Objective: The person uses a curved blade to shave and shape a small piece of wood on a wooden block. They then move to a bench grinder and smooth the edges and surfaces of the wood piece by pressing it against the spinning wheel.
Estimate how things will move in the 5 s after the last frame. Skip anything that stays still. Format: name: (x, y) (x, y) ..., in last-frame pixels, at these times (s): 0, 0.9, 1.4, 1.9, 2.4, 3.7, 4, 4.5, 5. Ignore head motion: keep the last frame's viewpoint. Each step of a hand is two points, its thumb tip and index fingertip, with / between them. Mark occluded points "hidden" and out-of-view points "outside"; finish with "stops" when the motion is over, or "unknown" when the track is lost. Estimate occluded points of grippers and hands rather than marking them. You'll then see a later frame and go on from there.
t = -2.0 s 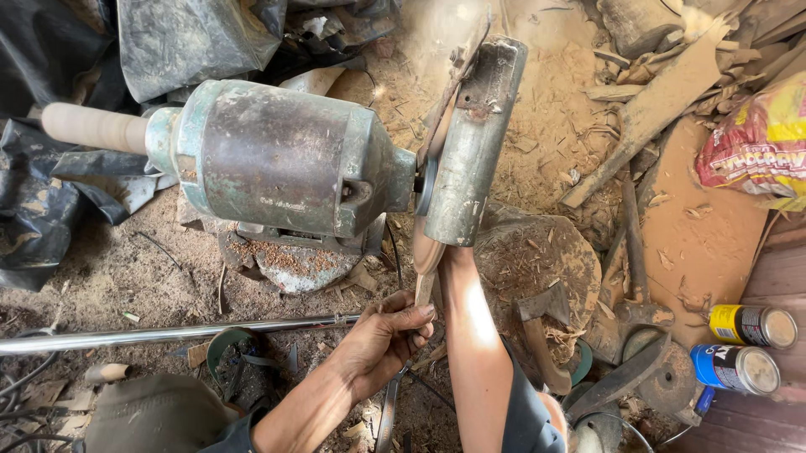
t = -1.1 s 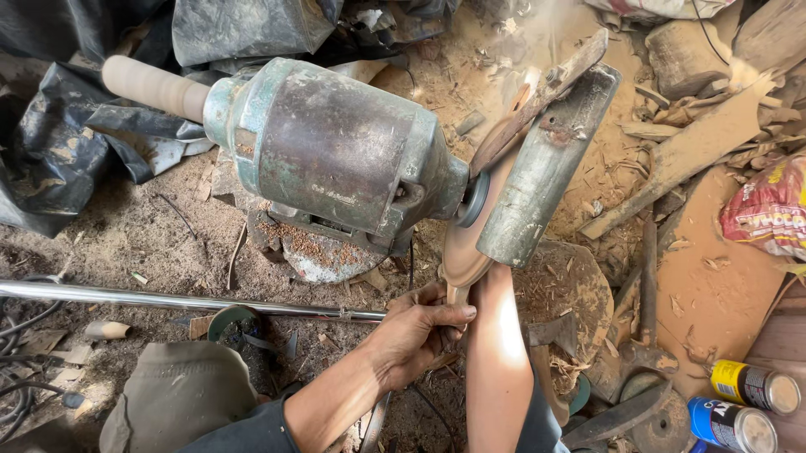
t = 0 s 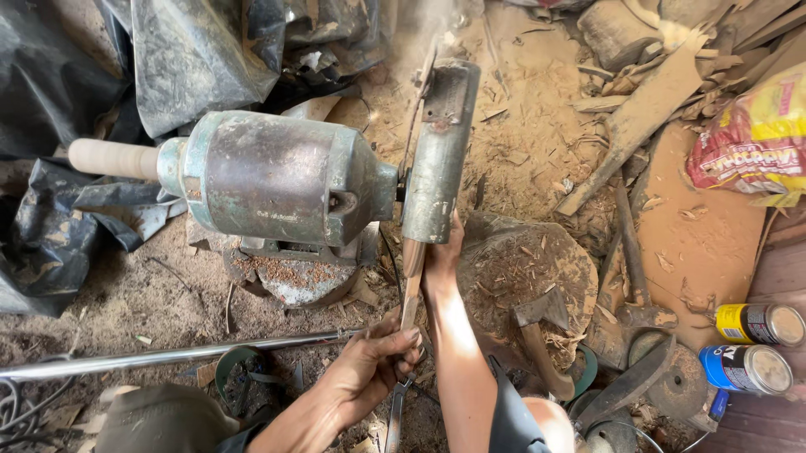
curved flat wooden piece: (412, 294) (413, 295) (413, 298) (418, 292) (423, 291) (445, 266) (442, 288) (427, 287) (421, 290)
left hand: (408, 333)/(410, 316) (411, 331)/(403, 327) (412, 330)/(407, 327) (422, 319)/(416, 306) (426, 301)/(421, 287) (446, 359)/(433, 333) (450, 333)/(439, 308) (430, 297)/(427, 286) (425, 309)/(421, 297)
right hand: (437, 212)/(425, 210) (442, 222)/(429, 212) (443, 218)/(434, 209) (444, 209)/(429, 194) (456, 197)/(441, 181) (474, 236)/(461, 229) (475, 224)/(461, 208) (450, 228)/(435, 214) (446, 229)/(434, 215)

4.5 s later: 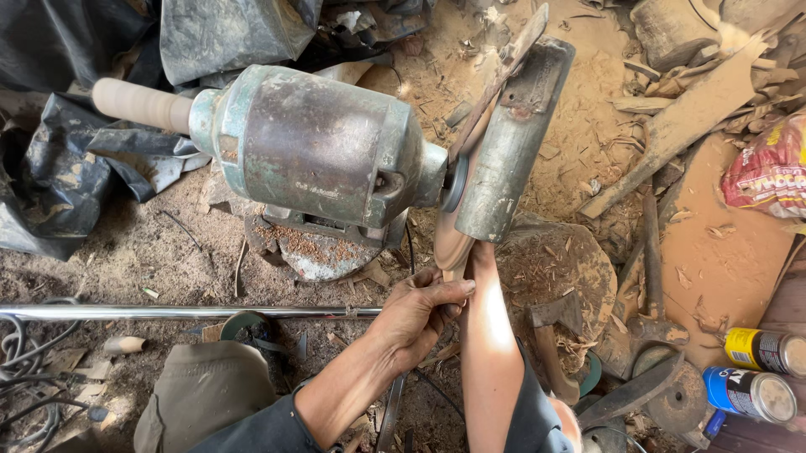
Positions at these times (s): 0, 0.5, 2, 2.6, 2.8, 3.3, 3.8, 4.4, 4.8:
curved flat wooden piece: (452, 273) (446, 275) (436, 279) (453, 281) (457, 282) (458, 277) (449, 285) (495, 253) (453, 281)
left hand: (465, 287)/(458, 273) (458, 299)/(449, 284) (437, 323)/(432, 318) (458, 317)/(454, 294) (440, 311)/(454, 288) (442, 297)/(457, 279) (446, 313)/(450, 319) (490, 376)/(463, 320) (462, 314)/(459, 296)
right hand: (479, 213)/(464, 197) (474, 214)/(462, 197) (452, 222)/(448, 213) (478, 214)/(464, 205) (480, 216)/(466, 205) (482, 220)/(467, 205) (490, 225)/(482, 204) (550, 230)/(547, 211) (493, 209)/(481, 187)

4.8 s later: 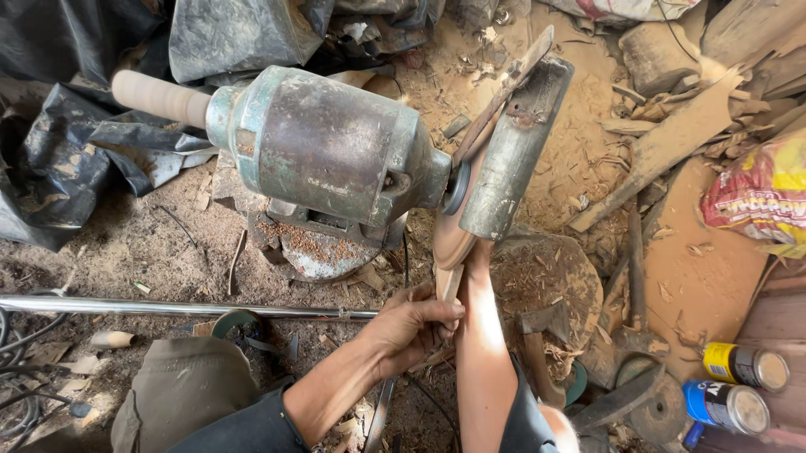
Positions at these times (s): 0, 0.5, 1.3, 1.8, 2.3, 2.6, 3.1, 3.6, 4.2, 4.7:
curved flat wooden piece: (447, 279) (450, 273) (439, 283) (443, 278) (440, 277) (434, 275) (431, 287) (481, 249) (437, 277) (434, 280)
left hand: (457, 308)/(453, 293) (426, 271)/(441, 269) (418, 299)/(440, 294) (418, 279)/(441, 279) (433, 290)/(441, 292) (438, 312)/(438, 296) (425, 362)/(421, 352) (468, 367)/(437, 322) (457, 310)/(447, 296) (450, 328)/(440, 317)
right hand: (486, 212)/(475, 192) (482, 199)/(470, 180) (483, 213)/(461, 198) (479, 214)/(459, 196) (475, 214)/(461, 199) (445, 216)/(444, 213) (460, 241)/(439, 246) (536, 239)/(516, 217) (484, 215)/(461, 205) (477, 227)/(465, 209)

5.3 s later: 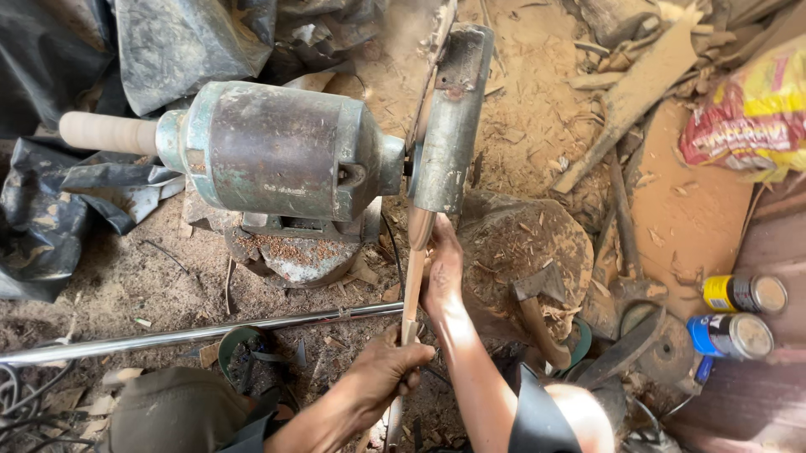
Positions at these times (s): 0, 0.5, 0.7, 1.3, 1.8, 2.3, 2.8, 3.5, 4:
curved flat wooden piece: (414, 271) (428, 260) (424, 266) (419, 275) (419, 270) (451, 249) (424, 268) (416, 276) (440, 254)
left hand: (432, 352)/(420, 340) (446, 309)/(435, 282) (441, 305)/(416, 272) (432, 344)/(406, 308) (432, 367)/(411, 340) (450, 361)/(431, 321) (443, 298)/(437, 285) (431, 333)/(418, 325) (451, 352)/(410, 302)
right hand: (446, 226)/(432, 221) (470, 216)/(455, 190) (465, 194)/(446, 183) (443, 219)/(438, 204) (443, 240)/(438, 222) (492, 225)/(473, 209) (456, 204)/(443, 201) (438, 230)/(433, 225) (480, 236)/(453, 221)

